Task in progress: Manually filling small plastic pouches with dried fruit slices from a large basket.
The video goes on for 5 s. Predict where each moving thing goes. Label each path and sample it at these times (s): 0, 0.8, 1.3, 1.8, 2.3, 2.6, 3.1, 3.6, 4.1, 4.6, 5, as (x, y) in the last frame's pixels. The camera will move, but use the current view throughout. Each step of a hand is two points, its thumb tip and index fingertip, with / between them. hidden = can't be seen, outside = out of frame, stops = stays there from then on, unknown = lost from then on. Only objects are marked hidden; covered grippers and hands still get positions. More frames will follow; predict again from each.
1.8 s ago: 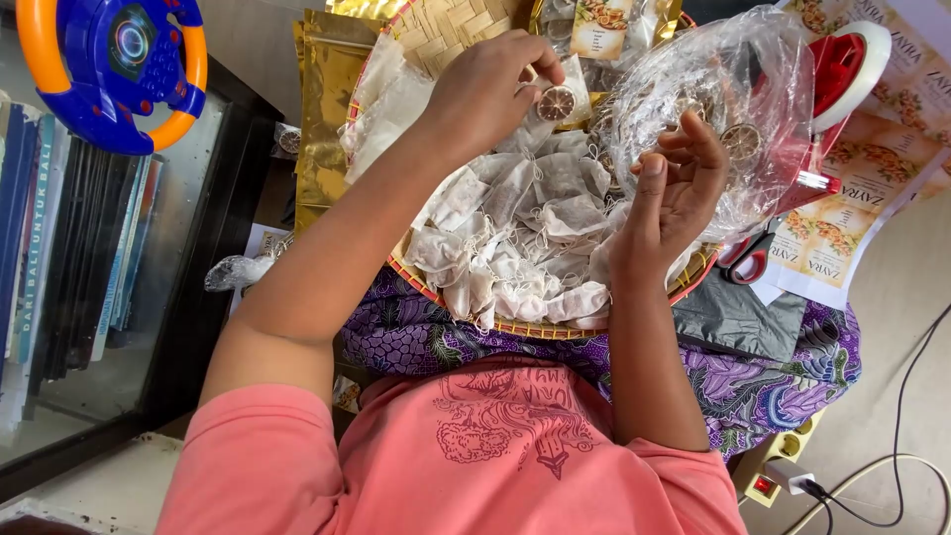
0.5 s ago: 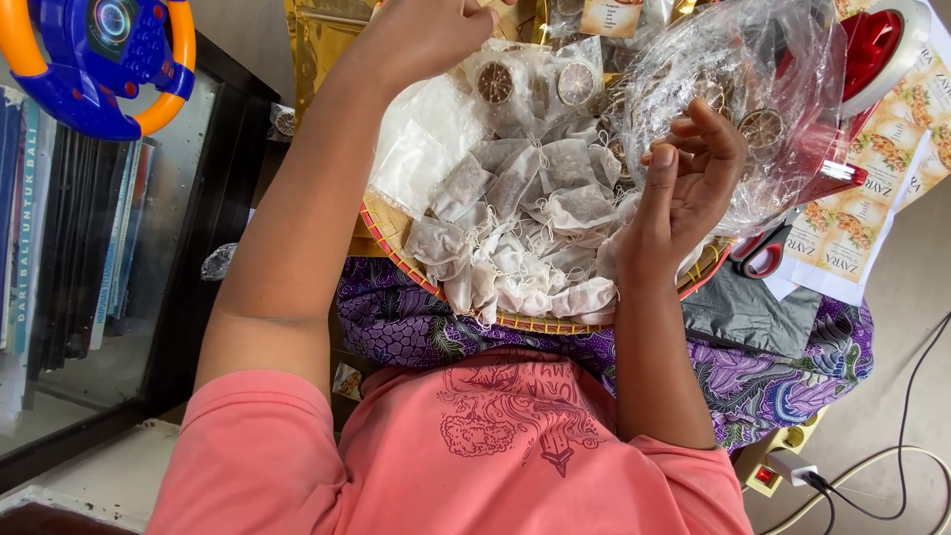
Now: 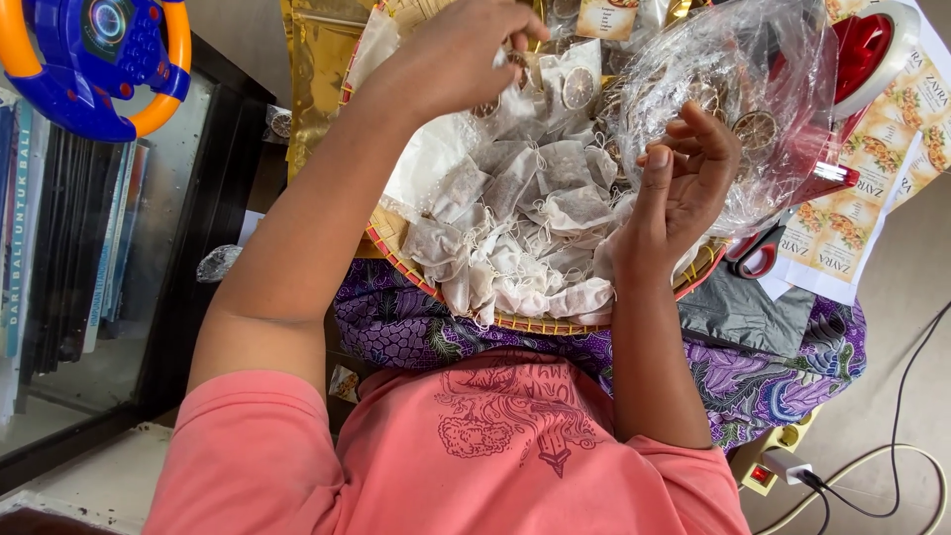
small dotted clear plastic pouch: hidden (420, 126) (463, 125) (601, 187) (569, 156) (567, 143) (573, 149) (577, 105) (515, 25) (521, 26) (536, 41)
left hand: (508, 73)/(540, 38) (405, 160)/(403, 122) (474, 111)/(458, 90) (605, 182)/(609, 178) (580, 158)/(583, 141) (586, 156)/(555, 164) (585, 148)/(572, 146) (540, 113)/(540, 108) (488, 68)/(491, 55) (494, 69)/(496, 53) (502, 77)/(504, 67)
right hand: (658, 146)/(691, 110) (654, 146)/(685, 109) (647, 149)/(676, 113) (626, 162)/(646, 115) (611, 157)/(657, 126) (619, 147)/(643, 143) (591, 155)/(603, 151) (642, 151)/(639, 123) (610, 145)/(601, 137) (689, 134)/(692, 106) (599, 197)/(592, 167)

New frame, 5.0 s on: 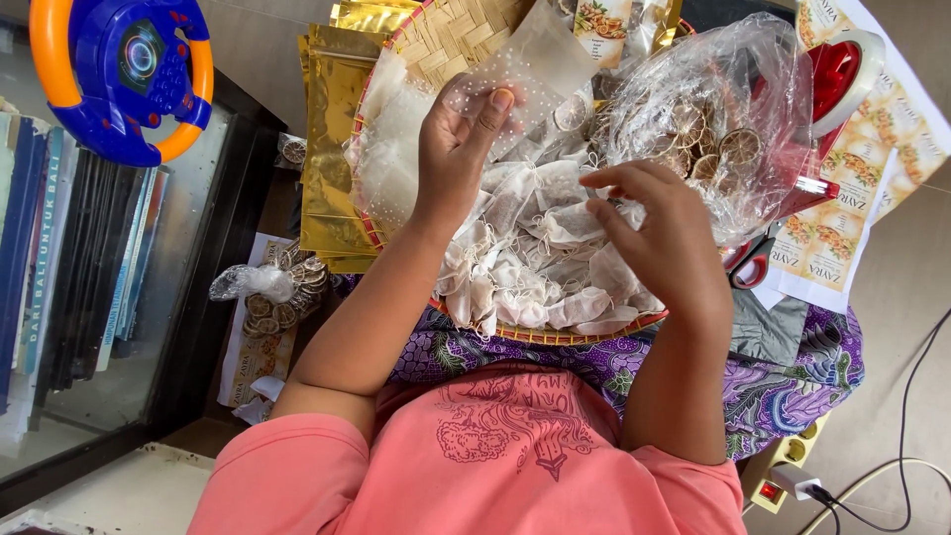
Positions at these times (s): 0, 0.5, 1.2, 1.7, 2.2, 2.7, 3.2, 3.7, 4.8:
small dotted clear plastic pouch: (532, 71) (541, 84) (544, 88) (542, 86) (562, 126) (569, 133) (562, 116) (564, 118) (567, 138)
white tea bag: (574, 224) (576, 224) (580, 224) (621, 142) (644, 126) (610, 135) (646, 127) (649, 128) (593, 140)
left hand: (502, 105)/(503, 95) (515, 113)/(518, 96) (518, 115)/(525, 104) (518, 112)/(522, 99) (551, 134)/(549, 133) (558, 141)/(559, 138) (542, 125)/(542, 126) (547, 128)/(546, 131) (557, 144)/(559, 145)
right hand: (595, 210)/(587, 183) (553, 205)/(561, 158) (561, 244)/(565, 217) (606, 148)/(635, 129) (640, 121)/(684, 121) (580, 138)/(627, 102) (659, 134)/(666, 103) (656, 133)/(692, 116) (633, 129)/(616, 127)

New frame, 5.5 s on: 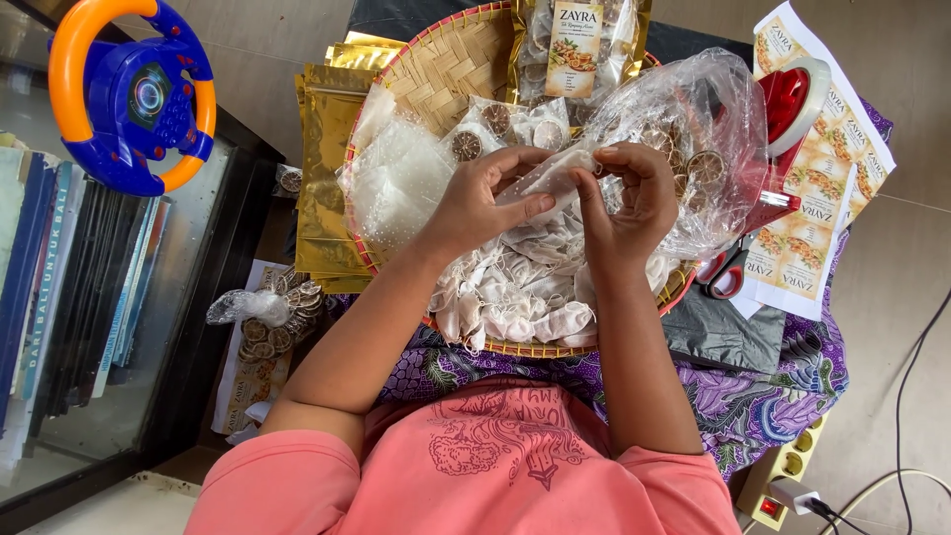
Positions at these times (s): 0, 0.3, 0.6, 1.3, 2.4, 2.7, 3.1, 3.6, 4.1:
small dotted clear plastic pouch: (547, 175) (542, 170) (537, 170) (546, 160) (544, 158) (550, 154) (559, 150) (552, 163) (544, 155)
white tea bag: (553, 175) (542, 175) (533, 176) (537, 168) (538, 164) (544, 164) (555, 154) (539, 169) (541, 158)
left hand: (555, 205)/(555, 164) (546, 192)/(547, 155) (547, 195)/(548, 156) (535, 178)/(542, 167) (523, 157)/(535, 160) (532, 179)/(556, 144) (537, 171)/(525, 106) (539, 180)/(541, 151) (533, 170)/(529, 151)
right hand: (573, 165)/(605, 156) (590, 166)/(585, 148) (564, 182)/(561, 152) (550, 168)/(552, 174) (536, 170)/(562, 160) (564, 179)/(572, 149) (575, 169)/(584, 146) (576, 168)/(575, 178) (598, 158)/(644, 112)

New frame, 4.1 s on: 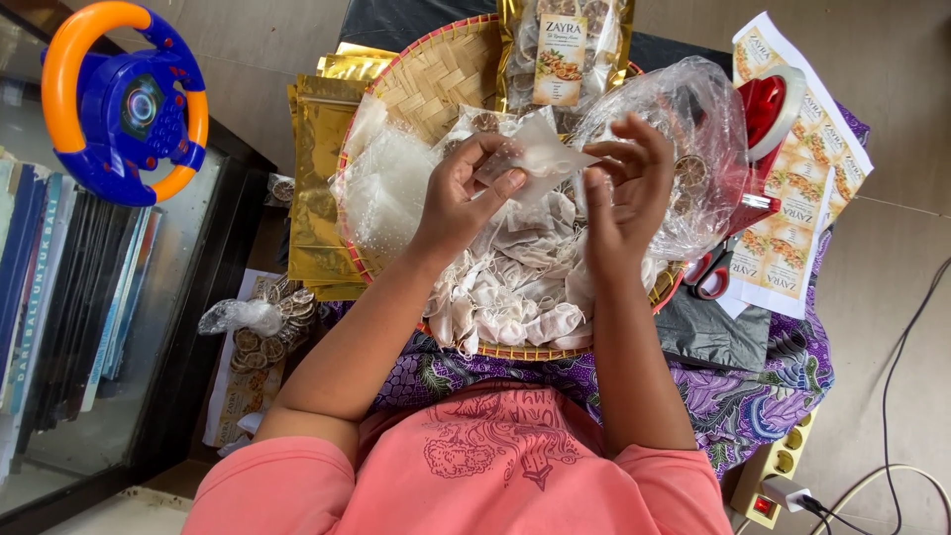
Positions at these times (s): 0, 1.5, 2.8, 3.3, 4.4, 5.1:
white tea bag: (530, 163) (517, 177) (524, 185) (523, 179) stops
dried citrus slice: hidden (575, 156) (583, 169) (563, 171) (549, 178) (534, 192)
left hand: (523, 175)/(519, 157) (528, 183)/(525, 163) (532, 185)/(533, 164) (529, 182)/(527, 158) (531, 194)/(541, 143) (533, 196)/(537, 150)
right hand: (586, 162)/(628, 117) (599, 152)/(601, 136) (632, 168)/(602, 168) (553, 172)/(589, 149) (544, 178)/(564, 175) (547, 171)/(551, 161)

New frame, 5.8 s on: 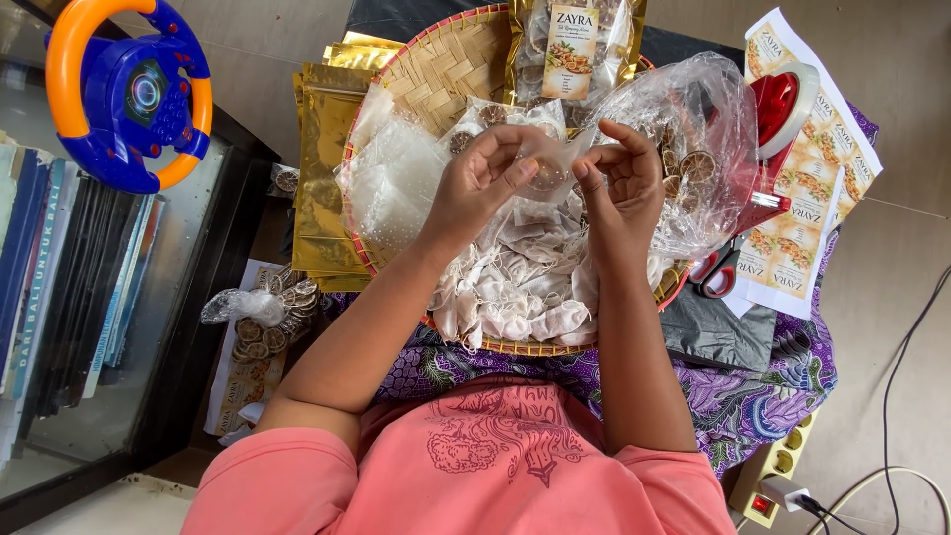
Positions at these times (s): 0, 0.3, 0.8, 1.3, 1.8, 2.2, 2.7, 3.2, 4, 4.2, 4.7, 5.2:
left hand: (532, 165)/(538, 139) (521, 154)/(521, 150) (517, 147)/(518, 148) (534, 161)/(533, 154) (542, 179)/(543, 138) (524, 173)/(541, 141) (536, 173)/(543, 139) (530, 174)/(530, 163) (534, 179)/(532, 155) (527, 165)/(526, 163) (524, 156)/(519, 157) (526, 153)/(532, 136)
right hand: (572, 163)/(606, 127) (577, 160)/(616, 136) (571, 160)/(588, 127) (542, 176)/(558, 157) (547, 174)/(575, 165) (555, 172)/(567, 171) (562, 166)/(563, 172) (548, 172)/(555, 176) (564, 168)/(594, 135) (557, 172)/(591, 135) (572, 167)/(607, 143) (571, 165)/(606, 167)

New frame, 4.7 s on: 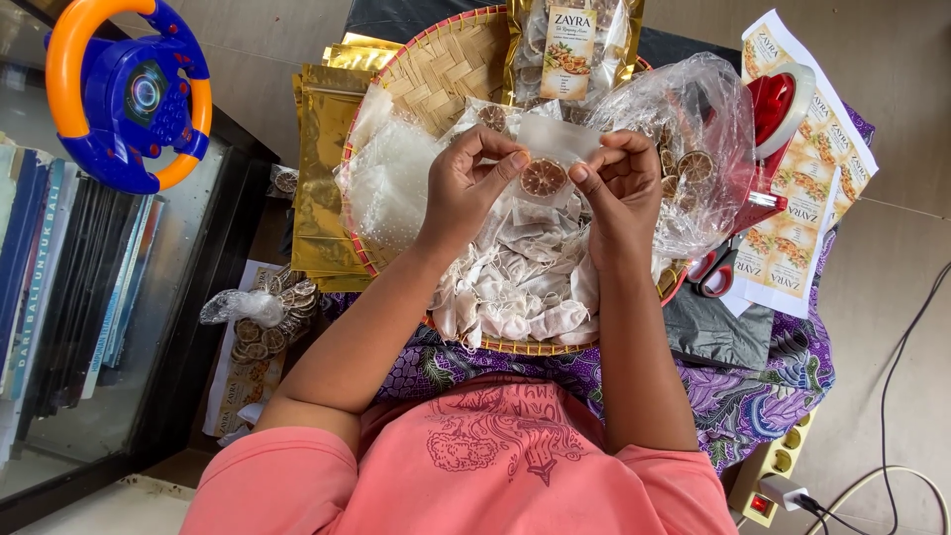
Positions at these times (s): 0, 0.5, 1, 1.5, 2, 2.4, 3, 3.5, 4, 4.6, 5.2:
small dotted clear plastic pouch: (551, 159) (550, 159) (544, 166) (544, 173) (556, 161) (561, 139) (547, 157) (557, 161) stops
white tea bag: (542, 180) (541, 178) (540, 177) (543, 177) (555, 165) (561, 142) (547, 160) (557, 164) stops
dried citrus slice: (542, 177) (541, 175) (538, 172) (543, 174) (556, 164) (564, 143) (545, 146) (554, 158) stops
left hand: (523, 155)/(518, 157) (525, 152)/(531, 136) (521, 153)/(528, 135) (523, 149)/(527, 146) (530, 154)/(518, 125) (557, 186)/(551, 133) (519, 152)/(526, 142) (533, 169)/(537, 149) (534, 166)/(529, 152) (541, 170)/(536, 146) (543, 169)/(537, 153)
right hand: (571, 166)/(606, 142) (570, 164)/(605, 166) (565, 164)/(583, 148) (572, 158)/(579, 160) (591, 156)/(600, 162) (559, 168)/(571, 156) (582, 172)/(599, 155) (561, 169)/(571, 159) (557, 170)/(582, 136) (801, 189)/(800, 188) (793, 183)/(780, 190)

